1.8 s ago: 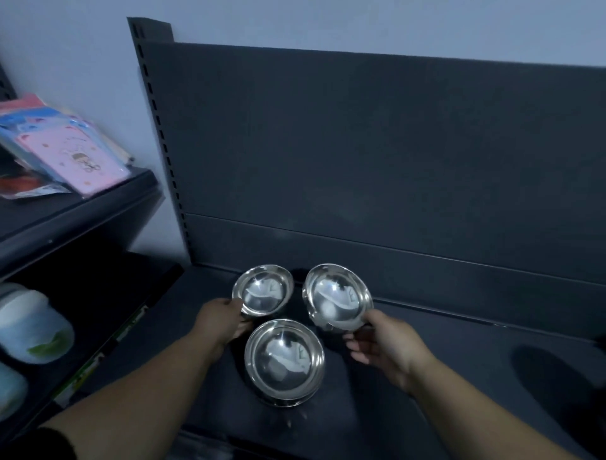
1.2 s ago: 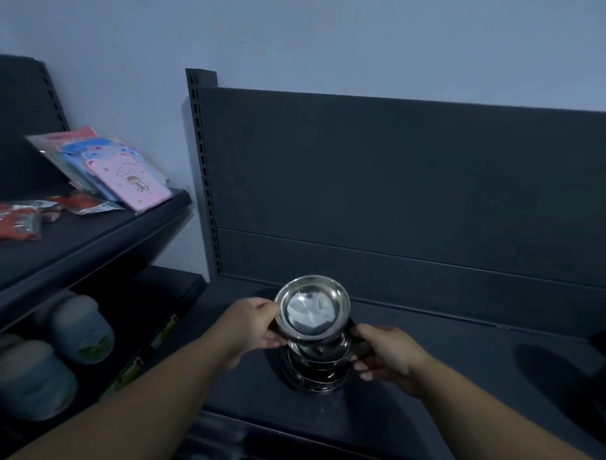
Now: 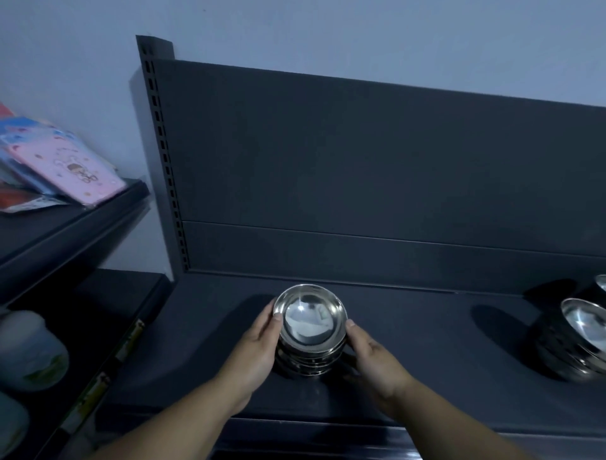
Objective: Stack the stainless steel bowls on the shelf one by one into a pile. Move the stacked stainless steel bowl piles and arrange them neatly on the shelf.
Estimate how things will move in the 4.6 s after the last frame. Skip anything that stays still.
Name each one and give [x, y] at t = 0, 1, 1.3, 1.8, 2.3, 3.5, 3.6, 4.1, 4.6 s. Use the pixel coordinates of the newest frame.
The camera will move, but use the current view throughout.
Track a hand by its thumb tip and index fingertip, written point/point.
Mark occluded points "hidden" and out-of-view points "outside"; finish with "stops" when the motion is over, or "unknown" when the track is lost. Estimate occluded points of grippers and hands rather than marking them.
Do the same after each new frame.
stack of stainless steel bowls: [310, 330] [525, 420] outside outside outside outside outside outside outside
left hand: [282, 311]/[288, 299] [548, 418]/[534, 395] outside outside outside outside outside outside outside
right hand: [342, 322]/[328, 318] outside/[570, 417] outside outside outside outside outside outside outside

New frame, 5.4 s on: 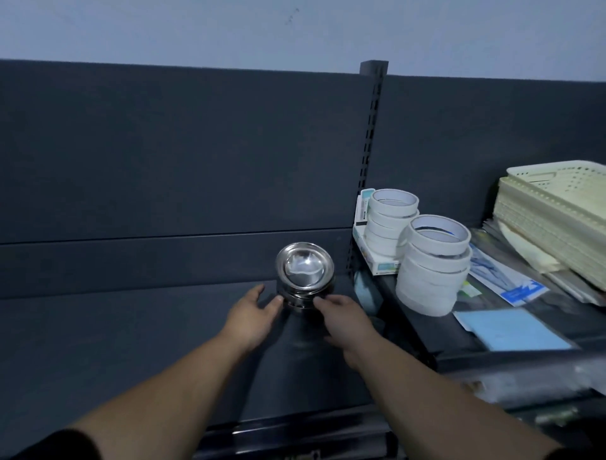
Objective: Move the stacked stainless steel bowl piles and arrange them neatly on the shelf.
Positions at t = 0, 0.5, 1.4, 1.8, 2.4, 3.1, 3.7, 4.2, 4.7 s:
left hand: [281, 295]/[262, 283] outside unknown
right hand: [313, 297]/[318, 297] outside outside outside outside outside outside unknown

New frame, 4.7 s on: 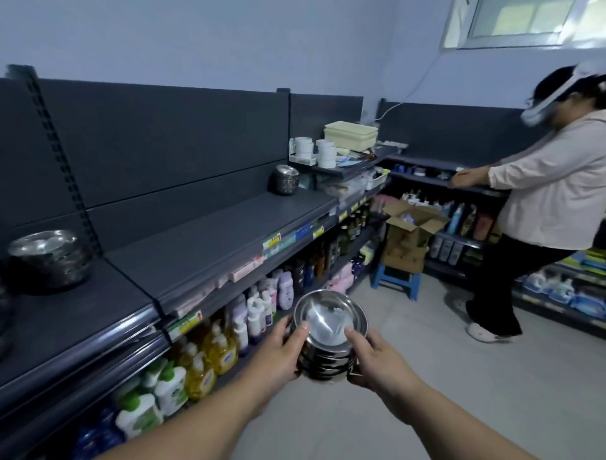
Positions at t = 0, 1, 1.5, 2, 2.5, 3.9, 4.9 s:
stack of stainless steel bowls: [328, 333] [303, 194] [281, 187] [265, 186] stops
left hand: [306, 319]/[301, 306] [293, 182]/[291, 183] [277, 178]/[272, 179] [263, 179]/[254, 183] [272, 200]/[254, 199] outside outside
right hand: [344, 329]/[340, 336] [310, 185]/[309, 185] [288, 180]/[286, 181] [275, 176]/[269, 182] [275, 206]/[273, 203] [27, 337]/[8, 313] outside

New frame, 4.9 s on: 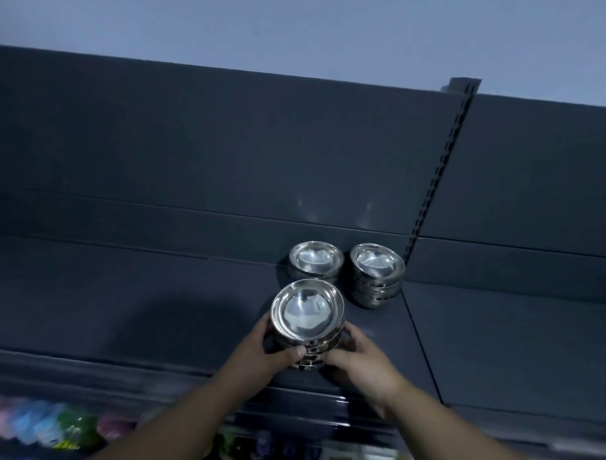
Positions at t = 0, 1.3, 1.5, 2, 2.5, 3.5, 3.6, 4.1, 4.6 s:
stack of stainless steel bowls: [308, 322] outside outside outside outside hidden hidden hidden hidden
left hand: [305, 352]/[288, 309] outside outside outside outside outside outside outside/[340, 427] [310, 328]/[274, 301]
right hand: [319, 362]/[324, 325] outside outside outside outside outside outside [434, 392]/[409, 332] [333, 327]/[340, 287]

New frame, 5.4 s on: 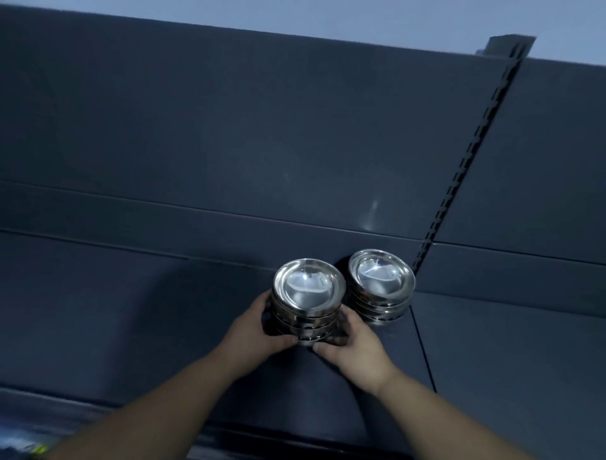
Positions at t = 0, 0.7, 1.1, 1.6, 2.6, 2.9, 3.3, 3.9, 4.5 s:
stack of stainless steel bowls: [308, 299] outside outside outside outside stops
left hand: [296, 342]/[277, 290] outside outside outside outside outside outside outside [359, 353]/[324, 315]
right hand: [312, 350]/[329, 306] outside unknown

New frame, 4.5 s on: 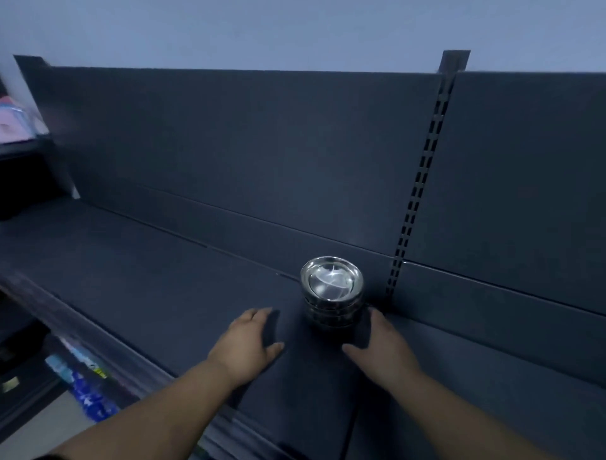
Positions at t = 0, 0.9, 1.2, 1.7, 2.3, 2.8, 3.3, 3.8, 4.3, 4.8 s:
stack of stainless steel bowls: [331, 292] [345, 297] [403, 346] outside outside outside outside outside outside outside
left hand: [285, 342]/[271, 304] [321, 314]/[330, 277] [378, 375]/[388, 321] outside outside outside outside outside outside outside
right hand: [342, 345]/[363, 308] [335, 340]/[373, 310] [391, 408]/[438, 365] outside outside outside outside outside outside outside

